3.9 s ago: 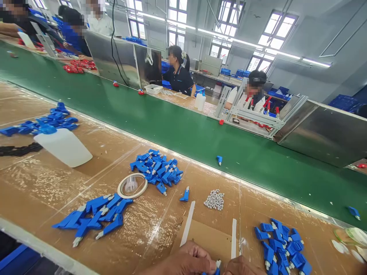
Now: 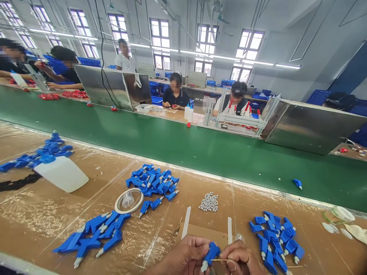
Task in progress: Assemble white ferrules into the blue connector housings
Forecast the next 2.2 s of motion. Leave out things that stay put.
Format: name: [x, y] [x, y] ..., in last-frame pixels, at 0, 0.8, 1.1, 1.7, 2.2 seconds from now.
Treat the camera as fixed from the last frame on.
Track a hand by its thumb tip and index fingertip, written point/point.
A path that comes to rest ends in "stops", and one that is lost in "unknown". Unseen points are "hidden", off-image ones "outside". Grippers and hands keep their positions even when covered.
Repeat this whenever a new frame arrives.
blue connector housing with white tip: [210, 254] [205, 253] [191, 232] [186, 227] [194, 231]
left hand: [213, 247]/[215, 258] [210, 245]/[214, 254] [197, 231]/[201, 233] [195, 224]/[200, 227] [196, 231]/[199, 230]

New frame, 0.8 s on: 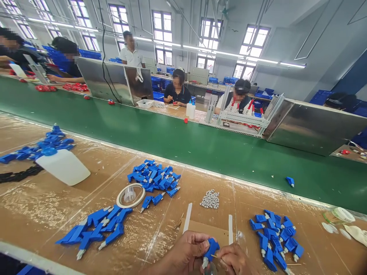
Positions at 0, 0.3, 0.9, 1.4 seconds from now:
blue connector housing with white tip: [210, 251] [196, 230] [193, 226] [197, 231]
left hand: [212, 242]/[216, 251] [199, 228]/[203, 230] [197, 220]/[201, 224] [198, 227]/[201, 227]

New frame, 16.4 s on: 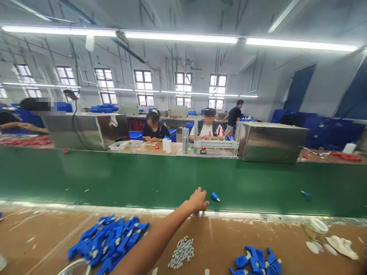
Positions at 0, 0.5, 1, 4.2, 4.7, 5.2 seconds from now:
blue connector housing with white tip: [215, 197] [201, 204] outside outside outside outside
left hand: [209, 201]/[207, 195] [207, 204]/[204, 204] outside outside outside outside

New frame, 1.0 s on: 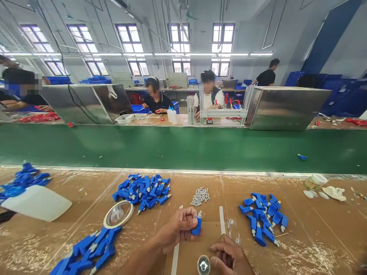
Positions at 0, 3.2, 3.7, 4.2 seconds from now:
blue connector housing with white tip: [197, 225] [199, 230] [192, 225] [188, 217]
left hand: [199, 222]/[194, 221] [197, 225]/[205, 239] [193, 217]/[199, 227] [190, 210]/[194, 217]

